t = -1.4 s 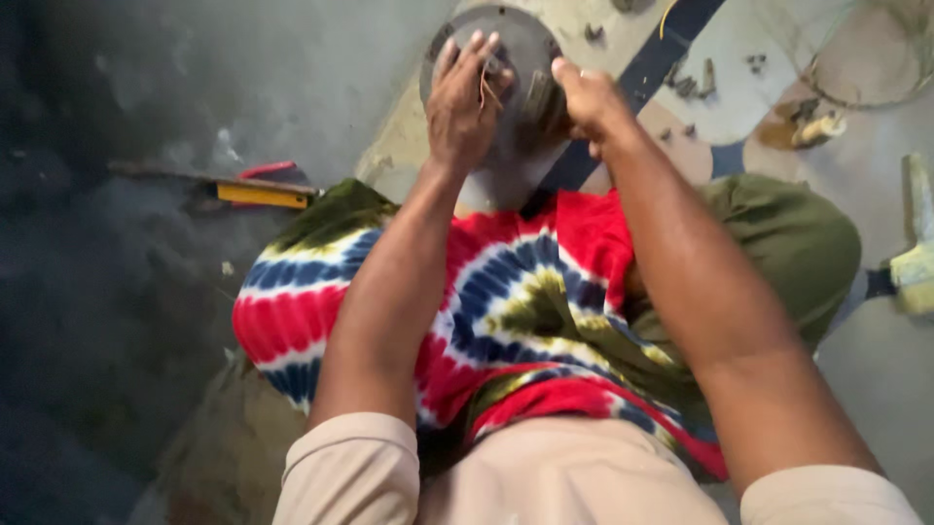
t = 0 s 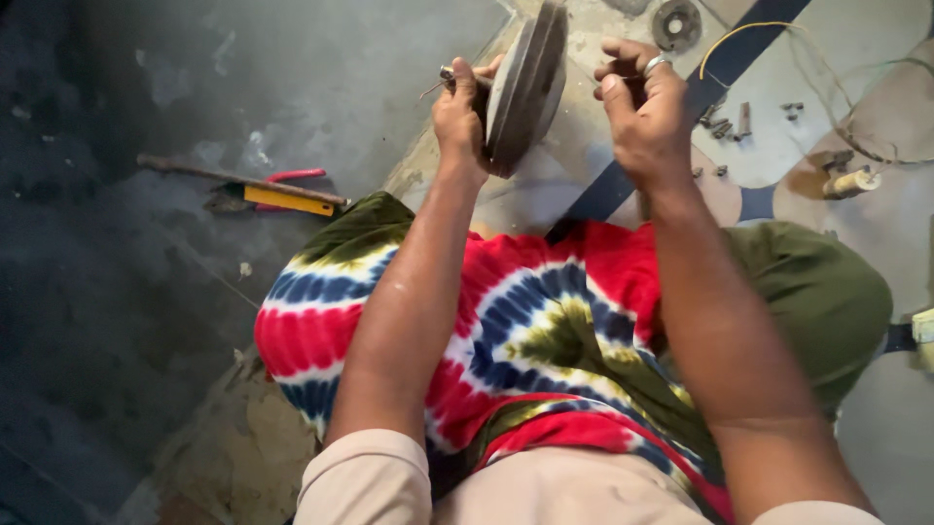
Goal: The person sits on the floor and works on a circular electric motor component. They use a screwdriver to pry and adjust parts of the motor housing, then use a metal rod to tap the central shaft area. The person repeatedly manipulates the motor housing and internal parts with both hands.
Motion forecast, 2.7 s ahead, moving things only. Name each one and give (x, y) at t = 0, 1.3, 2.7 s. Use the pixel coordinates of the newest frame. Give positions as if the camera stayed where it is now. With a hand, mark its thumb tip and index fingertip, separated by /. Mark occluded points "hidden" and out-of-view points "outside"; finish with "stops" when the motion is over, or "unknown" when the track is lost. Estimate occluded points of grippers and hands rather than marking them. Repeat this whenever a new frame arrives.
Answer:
round grey motor housing: (522, 88) (559, 79) (550, 73)
left hand: (453, 61)/(495, 68) (506, 51)/(524, 57) (496, 50)/(516, 54)
right hand: (607, 79)/(606, 50) (624, 30)/(594, 78) outside

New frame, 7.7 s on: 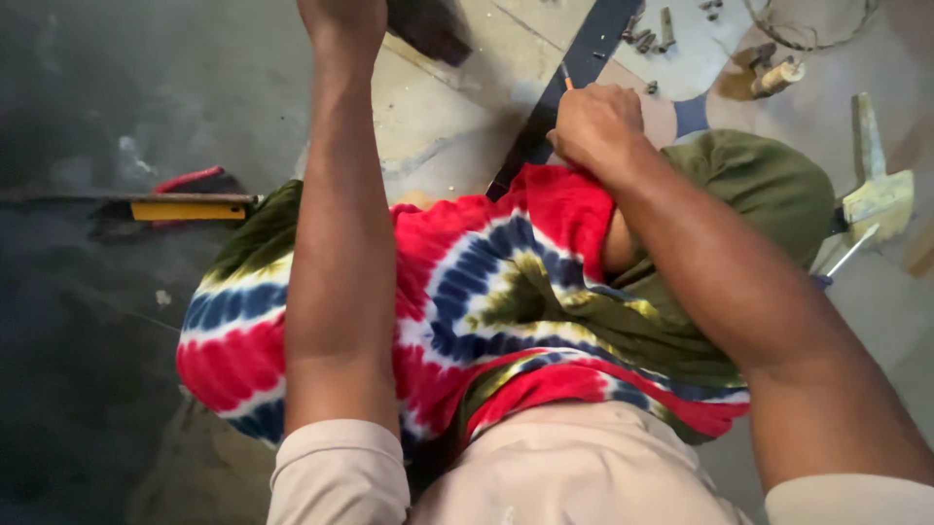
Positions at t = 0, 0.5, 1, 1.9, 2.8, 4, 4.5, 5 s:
small orange screwdriver: (571, 90) (577, 95) (509, 49) (490, 59) (481, 46) (486, 16) outside (492, 18)
right hand: (553, 135)/(579, 121) (587, 126)/(596, 105) (516, 60)/(508, 47) (489, 67)/(483, 50) (477, 53)/(475, 57) (485, 17)/(481, 17) (496, 13)/(492, 4) (486, 23)/(484, 13)

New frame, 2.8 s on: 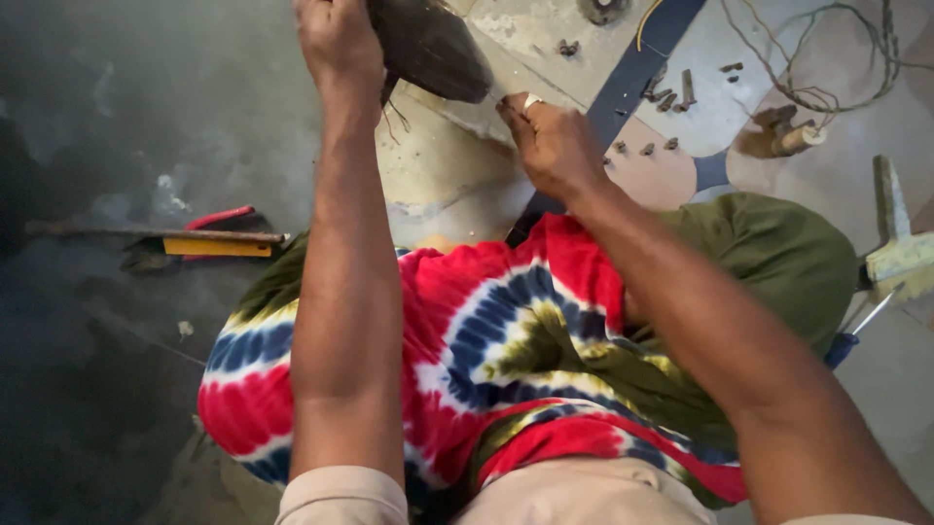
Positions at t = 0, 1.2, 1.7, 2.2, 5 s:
round grey motor housing: (426, 44) (437, 37) (448, 35) (463, 31) hidden
small orange screwdriver: (508, 108) (513, 82) (527, 65) (519, 83) (539, 94)
right hand: (504, 114)/(502, 117) (513, 83)/(509, 81) (524, 79)/(520, 70) (513, 88)/(512, 78) (532, 95)/(526, 90)

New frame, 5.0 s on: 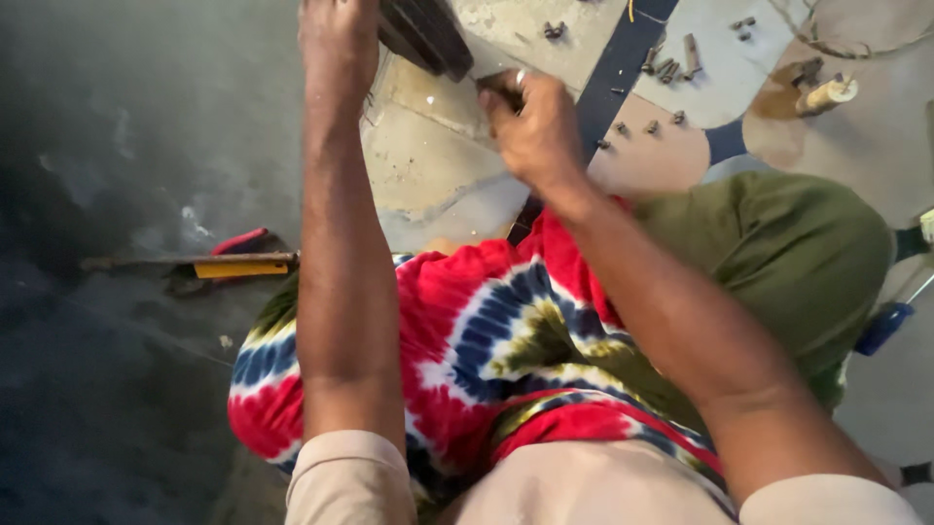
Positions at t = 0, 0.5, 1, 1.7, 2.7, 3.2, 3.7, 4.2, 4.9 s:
round grey motor housing: hidden (421, 23) (417, 20) (407, 26) (414, 39) (389, 41) (412, 51) (439, 77) (469, 97)
small orange screwdriver: (493, 89) (487, 79) (484, 97) (485, 103) (482, 64) (462, 88) (495, 114) (514, 51) (530, 86)
right hand: (485, 92)/(481, 86) (487, 86)/(481, 75) (473, 95)/(468, 84) (486, 107)/(474, 83) (484, 78)/(477, 62) (463, 108)/(459, 80) (499, 132)/(502, 121) (497, 67)/(501, 40) (484, 145)/(516, 84)

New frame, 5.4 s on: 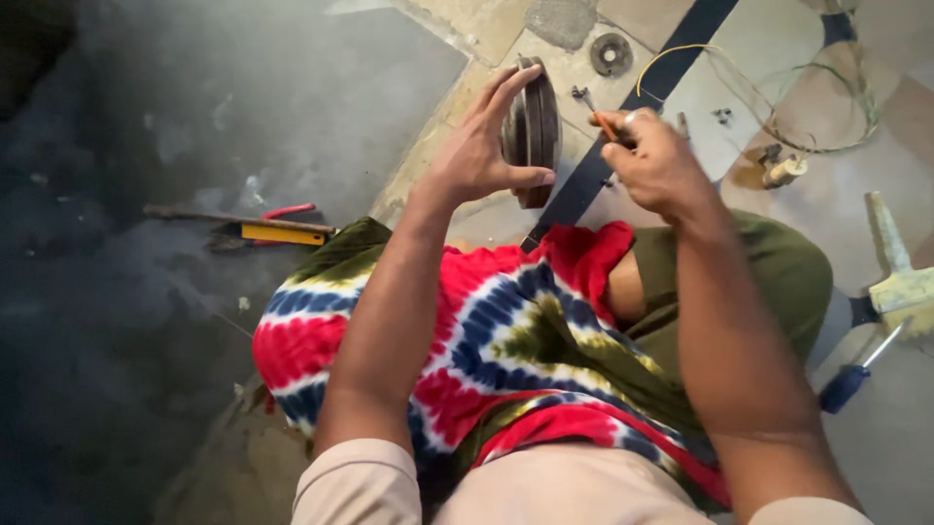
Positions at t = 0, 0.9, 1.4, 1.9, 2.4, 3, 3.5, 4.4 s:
round grey motor housing: (533, 131) (561, 128) (548, 134) (566, 136) (532, 134) (540, 127) (534, 129) (541, 126)
small orange screwdriver: (606, 127) (592, 110) (592, 109) (679, 60) (606, 82) (613, 88) (607, 95) (605, 78)
left hand: (548, 183)/(532, 68) (576, 185)/(570, 66) (570, 185)/(553, 68) (585, 186)/(578, 68) (582, 171)/(591, 91) (463, 132)/(463, 124) (479, 148)/(478, 149) (496, 139)/(486, 148)
right hand: (595, 147)/(592, 118) (627, 115)/(624, 108) (609, 114)/(608, 99) (646, 51)/(643, 68) (603, 75)/(598, 100) (598, 90)/(597, 102) (589, 97)/(603, 104) (571, 93)/(604, 78)

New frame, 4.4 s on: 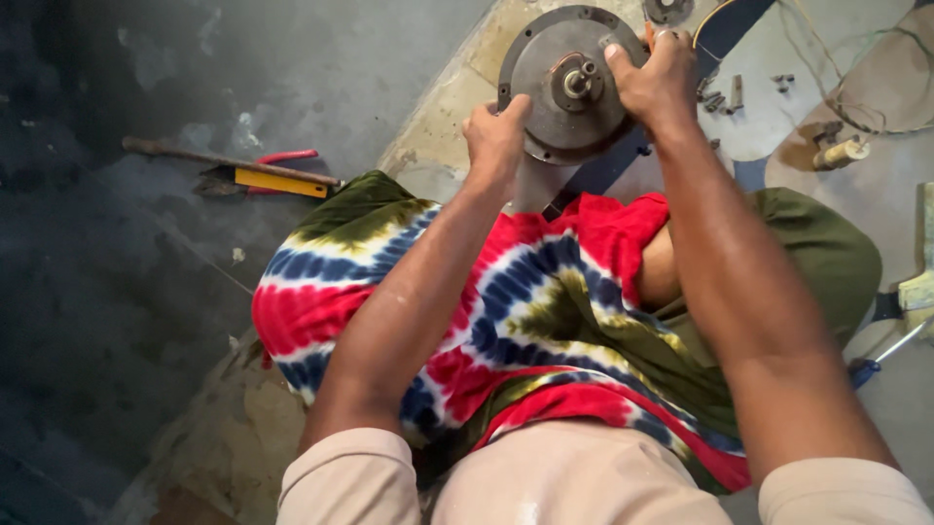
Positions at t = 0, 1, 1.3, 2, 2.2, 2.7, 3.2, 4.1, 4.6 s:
round grey motor housing: (572, 85) (572, 87) (565, 80) (562, 82) (552, 80) (559, 81) (562, 82) (564, 79) (583, 82)
small orange screwdriver: (651, 36) (661, 55) (657, 30) (665, 56) (668, 68) (651, 105) (642, 97) (644, 93) (654, 84)
left hand: (523, 96)/(507, 104) (520, 95)/(520, 105) (521, 96)/(514, 103) (501, 87)/(502, 89) (496, 89)/(496, 88) (503, 91)/(503, 91) (505, 92)/(505, 92) (522, 94)/(482, 48) (590, 86)/(572, 57)
right hand: (611, 49)/(648, 36) (621, 55)/(654, 66) (619, 42)/(651, 41) (651, 57)/(653, 61) (667, 85)/(665, 68) (655, 115)/(642, 99) (640, 107)/(635, 90) (645, 105)/(642, 93) (654, 92)/(649, 79)

